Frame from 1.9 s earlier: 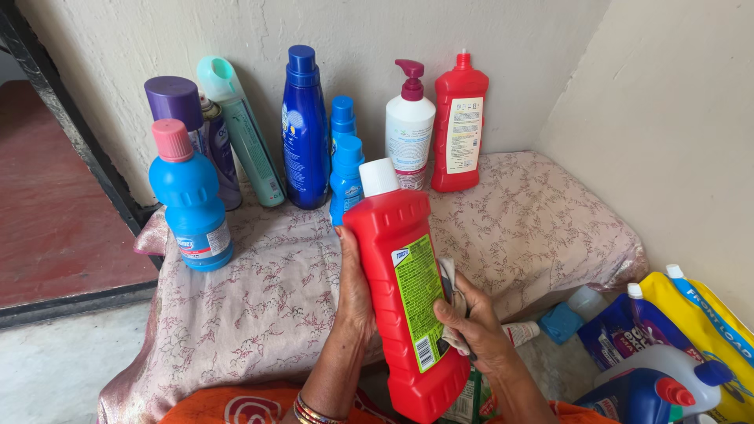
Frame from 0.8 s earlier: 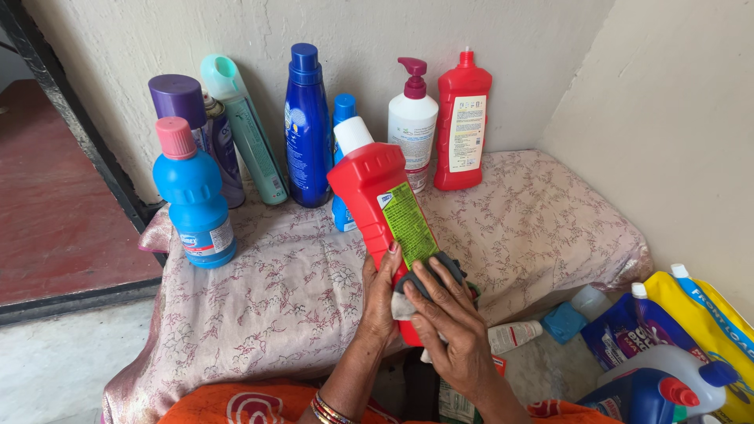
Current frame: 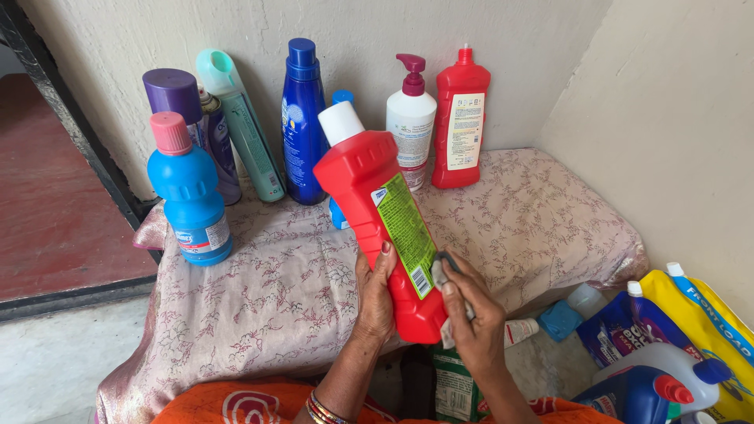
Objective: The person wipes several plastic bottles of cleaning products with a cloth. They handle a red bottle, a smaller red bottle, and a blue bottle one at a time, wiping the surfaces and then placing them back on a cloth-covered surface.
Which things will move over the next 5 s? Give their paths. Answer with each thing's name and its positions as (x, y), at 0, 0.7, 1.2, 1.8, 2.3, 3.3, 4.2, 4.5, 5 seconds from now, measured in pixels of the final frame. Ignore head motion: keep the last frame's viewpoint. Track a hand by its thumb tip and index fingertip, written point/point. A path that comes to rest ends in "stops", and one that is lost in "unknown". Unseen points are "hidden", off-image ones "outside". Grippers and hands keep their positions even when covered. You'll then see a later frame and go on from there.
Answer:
red Force 10 cleaner bottle with white cap: (385, 228) (408, 231) (346, 221) (401, 227) (394, 210) (412, 223) (441, 241) (436, 228) (451, 244)
grey and beige wiping cloth: (449, 294) (476, 306) (425, 298) (473, 300) (463, 304) (476, 308) (491, 315) (479, 307) (509, 314)
left hand: (384, 245)/(387, 231) (408, 263)/(412, 240) (357, 247)/(338, 231) (398, 254)/(405, 230) (393, 237)/(387, 219) (396, 246)/(407, 232) (425, 258)/(430, 239) (431, 258)/(425, 246) (433, 267)/(438, 245)
right hand: (448, 287)/(445, 265) (475, 272)/(460, 273) (428, 311)/(423, 284) (478, 274)/(458, 260) (465, 299)/(473, 269) (483, 293)/(473, 265) (500, 286)/(467, 300) (493, 287)/(487, 260) (502, 305)/(500, 270)

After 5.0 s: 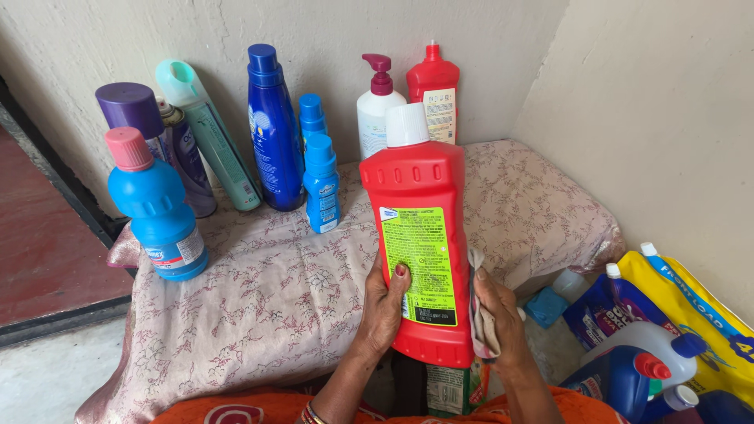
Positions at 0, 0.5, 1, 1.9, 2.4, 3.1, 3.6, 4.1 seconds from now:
red Force 10 cleaner bottle with white cap: (421, 241) (428, 239) (435, 248) (468, 260) (494, 293) (455, 299) (418, 278) (407, 268)
grey and beige wiping cloth: (481, 306) (461, 305) (467, 300) (478, 290) (547, 323) (472, 314) (453, 256) (398, 260)
left hand: (403, 265)/(409, 243) (421, 271)/(406, 249) (429, 277)/(418, 257) (449, 289)/(425, 254) (472, 307)/(458, 277) (454, 319)/(437, 244) (403, 265)/(409, 226) (385, 244)/(402, 229)
right hand: (473, 298)/(470, 263) (476, 285)/(470, 254) (481, 283)/(489, 247) (500, 278)/(523, 239) (573, 267)/(536, 247) (495, 292)/(496, 258) (462, 227)/(473, 207) (402, 248)/(399, 228)

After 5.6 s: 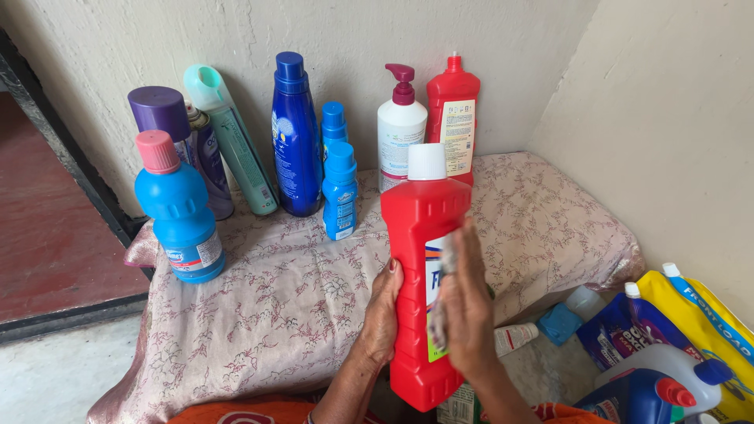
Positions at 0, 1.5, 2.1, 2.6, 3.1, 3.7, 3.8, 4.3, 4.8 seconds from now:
red Force 10 cleaner bottle with white cap: (426, 283) (400, 267) (412, 272) (392, 253) (413, 270) (368, 245) (376, 248) (404, 260) (359, 246)
grey and beige wiping cloth: (443, 294) (408, 314) (450, 298) (403, 328) (456, 312) (407, 338) (416, 341) (455, 314) (414, 339)
left hand: (392, 260)/(421, 253) (371, 260)/(397, 243) (373, 258)/(407, 249) (363, 258)/(381, 239) (374, 263)/(402, 244) (349, 261)/(361, 231) (355, 258)/(366, 229) (376, 264)/(395, 236) (330, 260)/(349, 236)
right hand: (447, 284)/(454, 235) (408, 316)/(416, 270) (457, 285)/(463, 243) (401, 340)/(407, 296) (468, 294)/(460, 266) (410, 343)/(418, 297) (427, 337)/(433, 291) (463, 304)/(457, 277) (422, 343)/(421, 299)

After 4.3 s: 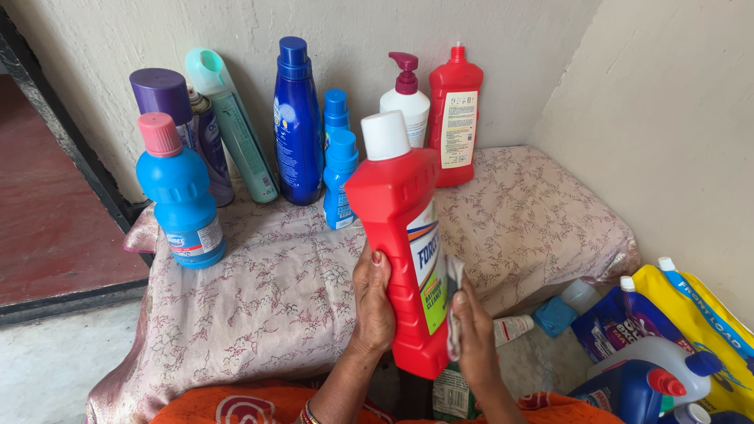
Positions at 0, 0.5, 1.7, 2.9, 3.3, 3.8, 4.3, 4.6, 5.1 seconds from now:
red Force 10 cleaner bottle with white cap: (404, 250) (359, 236) (401, 230) (397, 230) (394, 230) (426, 240) (437, 249) (457, 267) (455, 263)
grey and beige wiping cloth: (454, 304) (414, 327) (467, 321) (467, 322) (461, 331) (475, 321) (485, 328) (498, 321) (474, 322)
left hand: (376, 253)/(395, 225) (330, 248)/(349, 225) (385, 250)/(397, 235) (376, 252)/(396, 238) (376, 253)/(391, 236) (405, 256)/(411, 247) (412, 261)/(424, 250) (434, 267)/(439, 264) (436, 267)/(429, 265)
right hand: (462, 294)/(456, 268) (421, 332)/(421, 288) (454, 317)/(480, 290) (484, 312)/(477, 286) (479, 316)/(472, 293) (486, 305)/(480, 281) (494, 306)/(468, 314) (508, 296)/(482, 305) (492, 310)/(493, 282)

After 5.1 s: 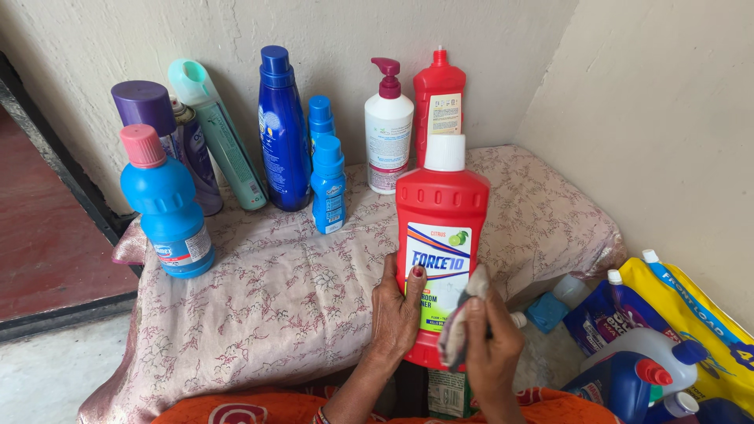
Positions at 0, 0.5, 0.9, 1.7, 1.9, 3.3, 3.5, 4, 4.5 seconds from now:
red Force 10 cleaner bottle with white cap: (439, 260) (463, 274) (412, 248) (465, 290) (453, 282) (473, 288) (479, 291) (480, 301) (451, 294)
grey and beige wiping cloth: (461, 318) (484, 313) (452, 325) (512, 260) (494, 279) (505, 271) (506, 286) (522, 307) (494, 291)
left hand: (421, 265)/(415, 263) (440, 275)/(438, 270) (391, 249)/(406, 243) (439, 276)/(449, 267) (427, 270)/(440, 264) (449, 282)/(439, 275) (467, 291)/(438, 247) (473, 359)/(460, 254) (439, 303)/(452, 275)
right hand: (477, 305)/(478, 277) (500, 302)/(500, 266) (455, 327)/(445, 293) (522, 244)/(522, 207) (505, 272)/(495, 241) (498, 245)/(536, 202) (500, 263)/(555, 229) (539, 271)/(542, 233) (506, 257)/(461, 264)

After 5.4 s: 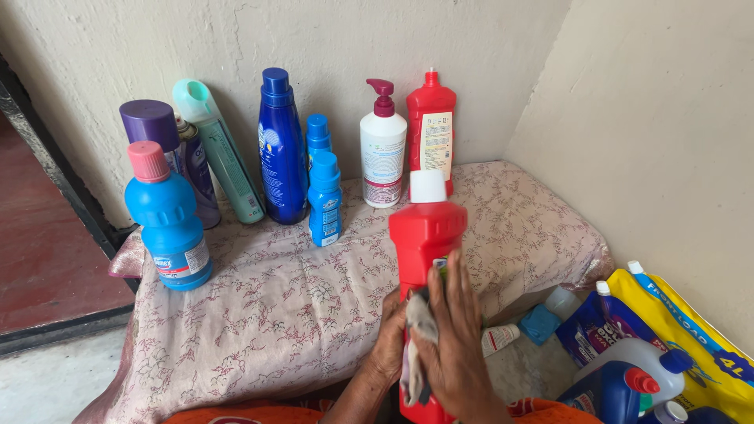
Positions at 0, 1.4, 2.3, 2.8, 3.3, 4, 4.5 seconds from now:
red Force 10 cleaner bottle with white cap: (428, 300) (349, 258) (328, 270) (305, 237) (326, 239) (464, 172) (519, 153)
grey and beige wiping cloth: (418, 344) (426, 359) (444, 340) (428, 264) (391, 277) (343, 294) (343, 294)
left hand: (413, 297)/(432, 286) (336, 282)/(341, 263) (319, 293)/(328, 269) (277, 255)/(289, 240) (335, 254)/(309, 218) (479, 185)/(423, 146) (455, 207)/(444, 186)
right hand: (417, 327)/(440, 271) (456, 343)/(416, 304) (464, 317)/(436, 281) (438, 234)/(415, 223) (354, 283)/(346, 257) (463, 236)/(472, 202) (496, 194)/(515, 180)

